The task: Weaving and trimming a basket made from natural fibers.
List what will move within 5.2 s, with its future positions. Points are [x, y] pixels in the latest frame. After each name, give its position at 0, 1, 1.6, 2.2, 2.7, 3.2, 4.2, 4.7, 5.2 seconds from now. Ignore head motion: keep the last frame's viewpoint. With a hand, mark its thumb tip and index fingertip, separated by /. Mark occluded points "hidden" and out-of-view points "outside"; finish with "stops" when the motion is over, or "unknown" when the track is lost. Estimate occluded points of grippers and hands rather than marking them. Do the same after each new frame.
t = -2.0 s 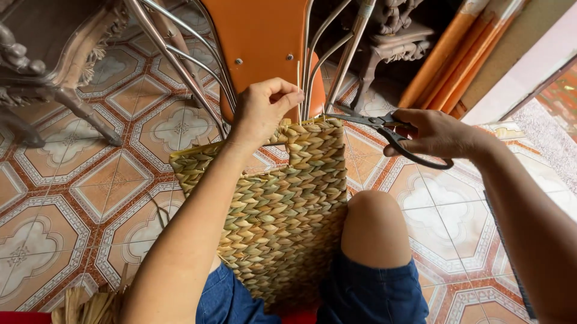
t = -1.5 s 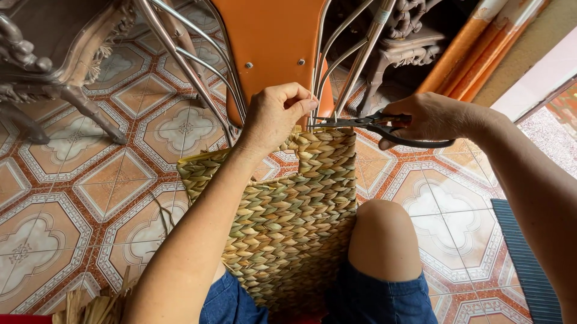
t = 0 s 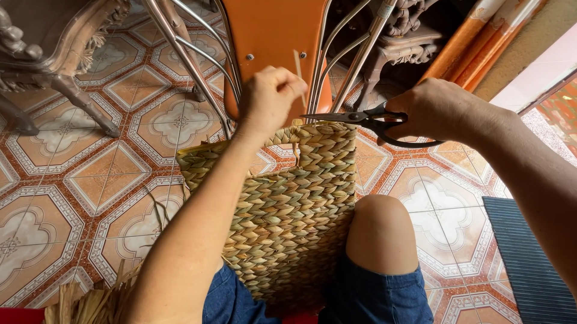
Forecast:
woven fiber basket panel: [281, 212] [281, 210] [282, 208] [288, 204] [294, 197] [295, 201] [295, 198] stops
large black scissors: [362, 118] [361, 111] [355, 99] [383, 114] [392, 116] [391, 121] [395, 114] [396, 122] [390, 116]
left hand: [304, 86]/[298, 93] [314, 134]/[303, 140] [310, 133]/[301, 136] [332, 139]/[319, 126] [337, 135]/[333, 123] [357, 133]/[348, 134] [349, 137]/[340, 127] [356, 134]/[358, 123] [355, 123]/[347, 120]
right hand: [384, 137]/[392, 124] [335, 129]/[345, 123] [333, 127]/[344, 121] [346, 134]/[355, 131] [354, 134]/[362, 132] [357, 141]/[367, 137] [360, 131]/[370, 126] [360, 140]/[365, 136] [358, 131]/[365, 129]

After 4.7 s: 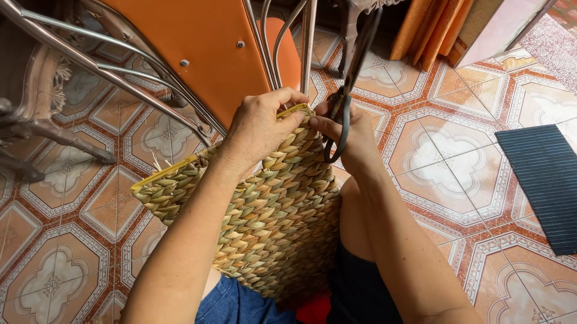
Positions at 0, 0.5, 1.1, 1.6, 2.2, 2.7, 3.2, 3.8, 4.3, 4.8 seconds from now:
woven fiber basket panel: [260, 202] [261, 200] [253, 206] [253, 206] [248, 210] [244, 234] [239, 239] [220, 234] [228, 215] [223, 210]
large black scissors: [347, 90] [339, 85] [347, 89] [327, 96] [334, 98] [350, 98] [357, 93] [360, 92] [364, 87] [344, 66]
flat tan fiber strand: hidden hidden hidden hidden [247, 158] [247, 158] [247, 158] [247, 158] [241, 160] [204, 107]
left hand: [304, 117]/[304, 104] [300, 105]/[291, 104] [286, 135]/[282, 121] [278, 149]/[269, 140] [251, 142]/[248, 126] [174, 174]/[168, 166] [126, 230]/[122, 219] [181, 141]/[182, 139] [251, 147]/[260, 141] [207, 102]/[202, 103]
right hand: [312, 121]/[318, 115] [308, 112]/[315, 107] [309, 115]/[312, 112] [303, 130]/[307, 123] [313, 124]/[318, 122] [320, 123]/[320, 116] [326, 123]/[323, 117] [328, 127]/[329, 118] [330, 123]/[331, 121] [346, 86]/[367, 54]

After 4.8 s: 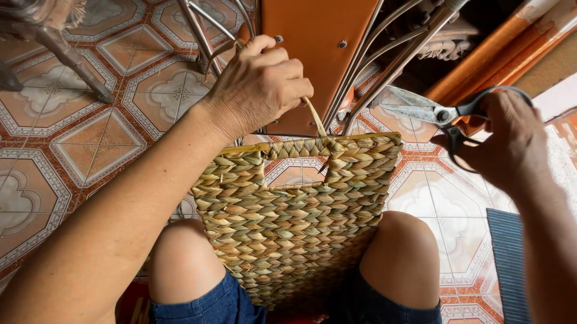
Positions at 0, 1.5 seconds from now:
large black scissors: [446, 115] [457, 110]
flat tan fiber strand: [307, 101] [273, 27]
left hand: [304, 95]/[299, 94] [267, 25]/[267, 18]
right hand: [439, 134]/[479, 116] [446, 147]/[450, 132]

